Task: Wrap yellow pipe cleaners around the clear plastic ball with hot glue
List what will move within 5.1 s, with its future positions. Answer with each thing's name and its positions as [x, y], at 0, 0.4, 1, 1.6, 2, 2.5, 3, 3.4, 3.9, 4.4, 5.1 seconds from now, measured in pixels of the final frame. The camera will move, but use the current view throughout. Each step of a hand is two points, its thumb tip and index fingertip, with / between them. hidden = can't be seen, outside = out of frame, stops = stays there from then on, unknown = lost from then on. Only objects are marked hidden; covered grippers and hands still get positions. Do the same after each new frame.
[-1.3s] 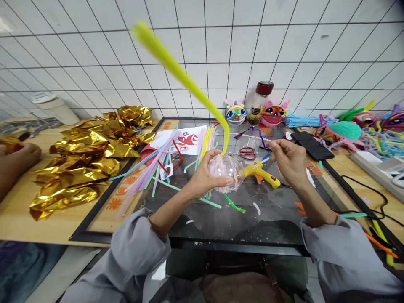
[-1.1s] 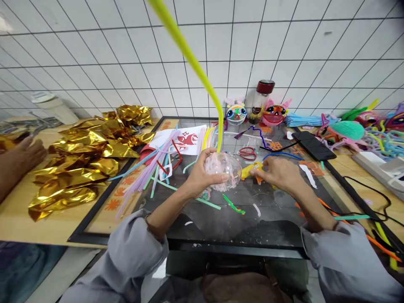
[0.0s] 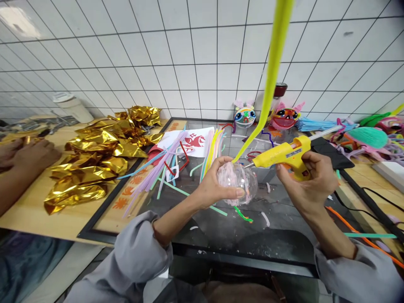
yellow pipe cleaner: [270, 88] [297, 106] [258, 89] [303, 106] [267, 94] [298, 103] [319, 122] [323, 128] [328, 126] [331, 142] [330, 160]
left hand: [246, 195]/[232, 163] [253, 206]/[238, 167] [252, 205]/[238, 167] [252, 203]/[237, 166] [252, 205]/[236, 166] [252, 205]/[236, 167] [251, 203]/[236, 165] [250, 202]/[235, 165] [253, 206]/[238, 167] stops
right hand: [276, 165]/[296, 158] [276, 166]/[294, 160] [277, 165]/[292, 162] [280, 166]/[296, 161] [277, 166]/[294, 161] [278, 165]/[294, 162] [280, 168]/[295, 162] [281, 169]/[297, 162] [281, 167]/[295, 161] [283, 166]/[295, 163] [285, 168]/[296, 163]

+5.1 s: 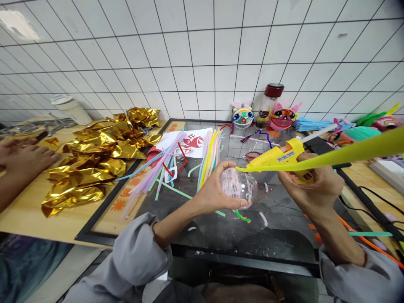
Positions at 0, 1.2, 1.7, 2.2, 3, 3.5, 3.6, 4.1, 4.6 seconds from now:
clear plastic ball: [239, 188] [239, 188] [238, 187] [239, 188] [238, 187] [237, 186] [237, 185] [236, 184] [233, 179]
yellow pipe cleaner: [325, 159] [325, 160] [326, 153] [327, 166] [326, 161] [322, 166] [322, 166] [255, 104] [290, 125]
yellow hot glue gun: [283, 157] [284, 157] [283, 156] [282, 158] [283, 157] [282, 159] [282, 159] [282, 153] [267, 169]
left hand: [249, 207]/[236, 167] [249, 207]/[235, 168] [248, 205]/[235, 167] [249, 207]/[236, 168] [249, 206]/[236, 166] [247, 202]/[235, 165] [247, 203]/[234, 165] [245, 199]/[231, 164] [244, 194]/[229, 161]
right hand: [281, 168]/[292, 162] [283, 167]/[292, 162] [282, 169]/[291, 163] [283, 169]/[291, 163] [282, 169]/[290, 162] [282, 171]/[289, 166] [281, 171]/[289, 167] [277, 163]/[288, 158] [271, 167]/[280, 169]

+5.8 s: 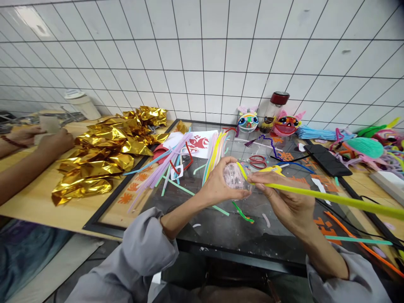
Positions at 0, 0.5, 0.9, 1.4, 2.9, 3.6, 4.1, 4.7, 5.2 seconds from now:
clear plastic ball: [238, 178] [238, 179] [238, 179] [239, 181] [239, 182] [239, 183] [240, 184] [243, 185] [242, 181]
yellow pipe cleaner: [309, 193] [303, 208] [297, 218] [286, 223] [265, 229] [261, 236] [259, 235] [259, 234] [259, 232]
left hand: [249, 193]/[238, 163] [250, 194]/[237, 164] [248, 198]/[237, 165] [247, 202]/[238, 168] [247, 202]/[239, 169] [245, 201]/[240, 170] [246, 203]/[242, 170] [248, 203]/[240, 168] [247, 201]/[238, 165]
right hand: [258, 184]/[249, 183] [255, 191]/[247, 190] [254, 196]/[247, 194] [251, 199]/[245, 198] [254, 203]/[246, 200] [254, 189]/[247, 186] [253, 190]/[245, 182] [248, 189]/[253, 152] [247, 186]/[246, 155]

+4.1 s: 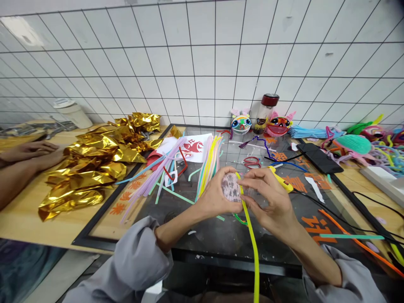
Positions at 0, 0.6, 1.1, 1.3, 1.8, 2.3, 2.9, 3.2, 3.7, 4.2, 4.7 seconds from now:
right hand: [246, 193]/[237, 185] [241, 192]/[243, 155] [240, 189]/[236, 158] [239, 189]/[237, 160] [240, 190]/[241, 155] [240, 193]/[242, 153] [242, 189]/[239, 163] [241, 192]/[245, 154] [240, 192]/[241, 159] stops

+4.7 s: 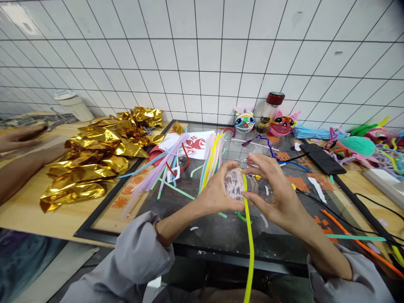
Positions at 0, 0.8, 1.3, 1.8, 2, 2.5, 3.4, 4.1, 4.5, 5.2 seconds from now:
left hand: [245, 206]/[238, 166] [246, 204]/[238, 165] [244, 203]/[237, 165] [245, 203]/[238, 165] [245, 202]/[238, 165] [253, 216]/[243, 167] [246, 210]/[244, 168] [246, 208]/[243, 172] stops
right hand: [246, 191]/[249, 157] [248, 190]/[247, 165] [249, 190]/[244, 170] [250, 190]/[242, 174] [250, 190]/[244, 170] [244, 198]/[263, 153] [246, 195]/[254, 164] [248, 194]/[248, 169] [245, 192]/[244, 174] [248, 193]/[244, 194]

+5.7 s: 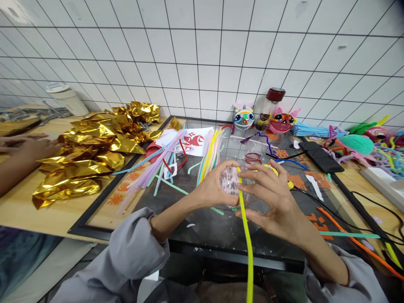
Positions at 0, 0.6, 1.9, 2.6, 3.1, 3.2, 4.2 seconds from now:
yellow pipe cleaner: [247, 236] [290, 206] [235, 231] [219, 231] [224, 235] [237, 239] [247, 231]
right hand: [239, 207]/[237, 192] [247, 196]/[240, 194] [240, 203]/[229, 182] [234, 204]/[230, 177] [233, 206]/[231, 177] [233, 205]/[230, 179] [236, 208]/[234, 191]

